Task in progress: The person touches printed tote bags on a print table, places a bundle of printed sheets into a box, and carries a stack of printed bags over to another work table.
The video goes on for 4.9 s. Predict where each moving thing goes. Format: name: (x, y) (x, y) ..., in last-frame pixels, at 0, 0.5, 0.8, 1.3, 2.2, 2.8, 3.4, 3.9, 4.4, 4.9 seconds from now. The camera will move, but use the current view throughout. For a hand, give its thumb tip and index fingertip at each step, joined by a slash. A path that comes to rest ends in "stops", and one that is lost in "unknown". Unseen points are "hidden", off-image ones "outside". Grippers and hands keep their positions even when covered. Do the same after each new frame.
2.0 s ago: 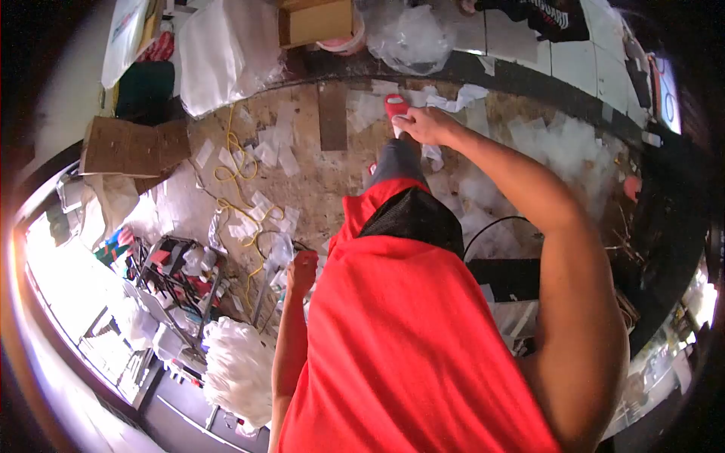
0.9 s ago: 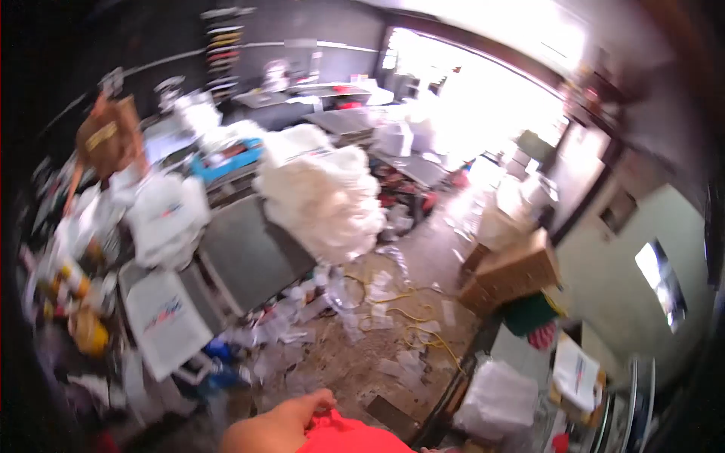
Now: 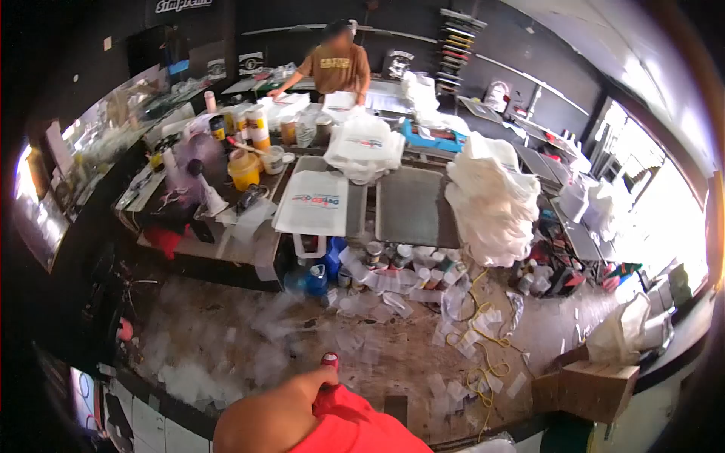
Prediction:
left hand: (336, 378)/(332, 377) (328, 351)/(322, 352) (313, 317)/(307, 321) (279, 334)/(274, 339) (304, 234)/(298, 241) (301, 224)/(292, 234) (300, 232)/(289, 242) (299, 231)/(292, 242) stops
right hand: (428, 428)/(425, 434) (425, 392)/(425, 399) (417, 366)/(416, 373) (416, 292)/(426, 296) (402, 238)/(419, 227) (395, 232)/(418, 227) (392, 228)/(420, 222) stops

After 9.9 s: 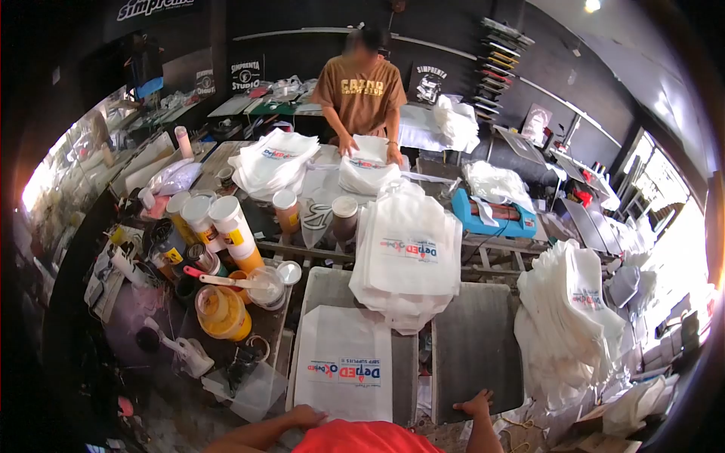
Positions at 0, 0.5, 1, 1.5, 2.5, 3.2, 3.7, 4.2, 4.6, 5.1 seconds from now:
left hand: (320, 420)/(325, 410) (320, 421)/(325, 410) (317, 422)/(325, 410) (318, 422)/(324, 410) (326, 414)/(315, 418) (324, 418)/(324, 413) (322, 417)/(320, 410) (335, 403)/(329, 400) (346, 393)/(338, 391) (365, 388)/(354, 387)

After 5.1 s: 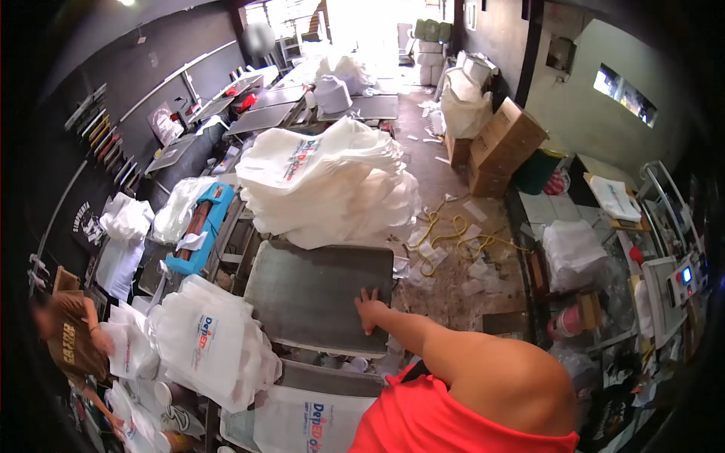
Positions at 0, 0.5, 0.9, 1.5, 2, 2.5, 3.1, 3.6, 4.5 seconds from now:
left hand: (335, 417)/(337, 423) (338, 432)/(342, 438) (362, 452)/outside (366, 449)/outside (360, 452)/outside stops

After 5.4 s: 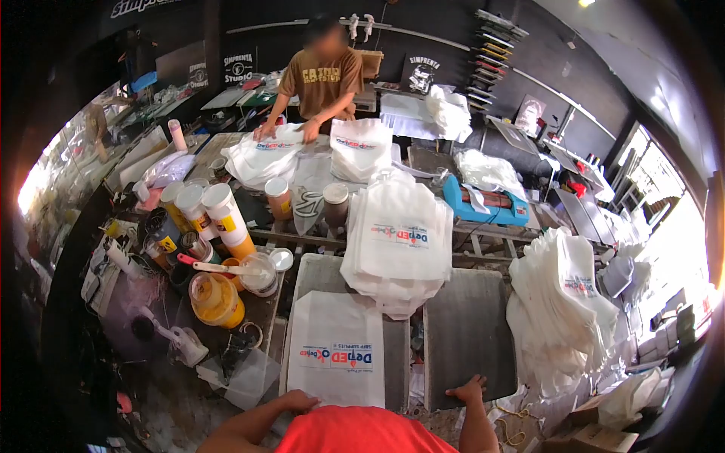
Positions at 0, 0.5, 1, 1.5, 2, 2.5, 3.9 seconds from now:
left hand: (320, 399)/(304, 409) (321, 399)/(305, 408) (322, 398)/(306, 409) (324, 400)/(310, 401) (334, 358)/(340, 313) (334, 359)/(339, 311) unknown

